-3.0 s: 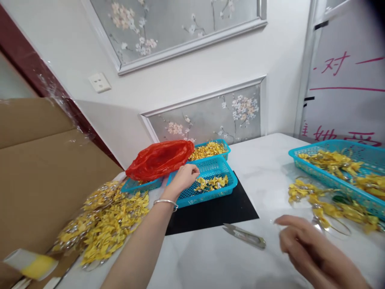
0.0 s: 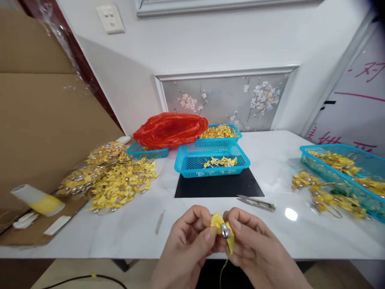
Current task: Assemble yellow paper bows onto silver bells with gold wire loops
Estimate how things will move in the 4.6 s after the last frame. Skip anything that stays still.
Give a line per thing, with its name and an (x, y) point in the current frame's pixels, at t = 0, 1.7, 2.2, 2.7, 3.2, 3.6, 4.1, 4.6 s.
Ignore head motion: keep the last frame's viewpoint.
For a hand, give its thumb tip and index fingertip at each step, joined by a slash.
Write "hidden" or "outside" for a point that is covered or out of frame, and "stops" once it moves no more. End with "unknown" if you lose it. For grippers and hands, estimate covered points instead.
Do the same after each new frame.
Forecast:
yellow bow with silver bell and gold wire loop: (223, 230) (222, 227) (220, 226) (222, 231) (223, 237) (221, 232) (215, 223) (218, 227)
left hand: (218, 227)/(214, 227) (213, 231)/(222, 232) (211, 233)/(221, 231) (212, 240)/(223, 242) (212, 237)/(223, 240) (215, 226)/(219, 227) (205, 225)/(215, 227) (211, 226)/(221, 225)
right hand: (230, 216)/(233, 235) (223, 251)/(227, 240) (231, 241)/(224, 244) (237, 235)/(230, 236) (231, 228)/(228, 239) (231, 226)/(225, 235) (239, 225)/(234, 231) (237, 238)/(233, 247)

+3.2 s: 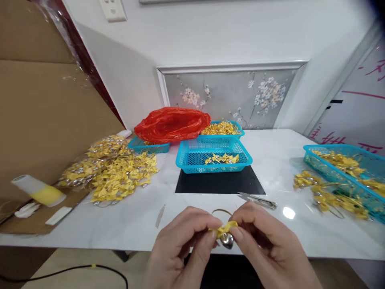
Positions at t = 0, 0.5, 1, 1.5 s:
yellow bow with silver bell and gold wire loop: (225, 232) (223, 227) (217, 218) (220, 222)
left hand: (214, 232)/(226, 235) (218, 221)/(221, 222) (208, 220)/(218, 223) (213, 221)/(224, 221)
right hand: (234, 224)/(230, 234) (234, 222)/(227, 230) (242, 221)/(236, 227) (240, 233)/(235, 242)

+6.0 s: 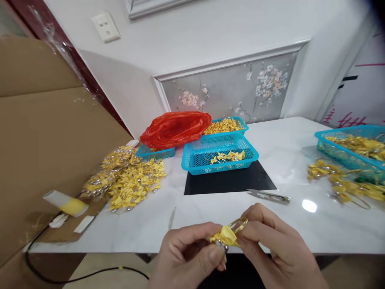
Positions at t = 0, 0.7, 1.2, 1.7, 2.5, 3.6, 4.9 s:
right hand: (237, 233)/(235, 249) (239, 237)/(236, 248) (243, 232)/(239, 245) (240, 237)/(232, 245) (229, 256)/(230, 237) (242, 241)/(239, 247) (243, 240)/(242, 252)

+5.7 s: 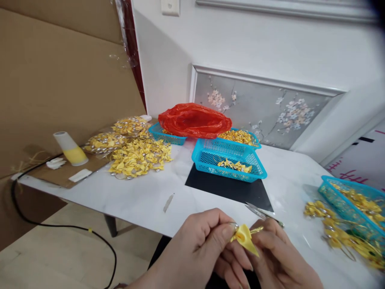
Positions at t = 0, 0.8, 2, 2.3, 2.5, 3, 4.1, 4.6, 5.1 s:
yellow bow with silver bell and gold wire loop: (244, 236) (249, 231) (242, 235) (241, 239) (238, 232) (228, 218) (222, 208) (214, 204) (224, 211)
left hand: (242, 219)/(243, 244) (246, 221)/(249, 237) (245, 241)/(249, 226) (246, 251)/(246, 242) (244, 241)/(243, 232) (235, 229)/(239, 222) (219, 218)/(226, 212) (214, 210)/(216, 205) (222, 218)/(227, 211)
right hand: (246, 242)/(246, 250) (247, 236)/(247, 252) (249, 232)/(245, 248) (249, 231)/(243, 243) (248, 230)/(243, 225) (245, 229)/(229, 231) (234, 220)/(222, 219) (212, 246)/(206, 257) unknown

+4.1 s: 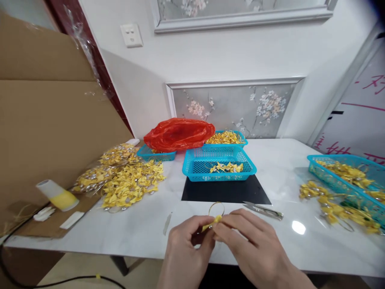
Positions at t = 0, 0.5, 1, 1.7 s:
yellow bow with silver bell and gold wire loop: (215, 220) (210, 217) (216, 224) (230, 232)
left hand: (215, 230)/(221, 222) (211, 223)/(213, 216) (216, 231)/(218, 223) (222, 234)/(230, 234)
right hand: (225, 231)/(214, 233) (208, 264)/(207, 278) unknown

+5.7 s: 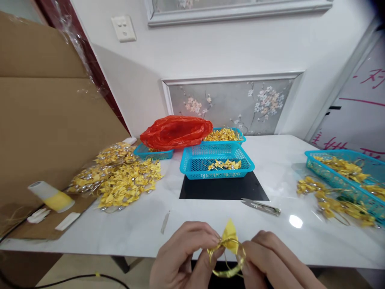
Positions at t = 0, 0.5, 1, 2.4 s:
yellow bow with silver bell and gold wire loop: (228, 244) (226, 239) (228, 245) (237, 264)
left hand: (218, 241)/(224, 252) (219, 240)/(220, 245) (218, 235)/(223, 249) (237, 241)/(231, 259)

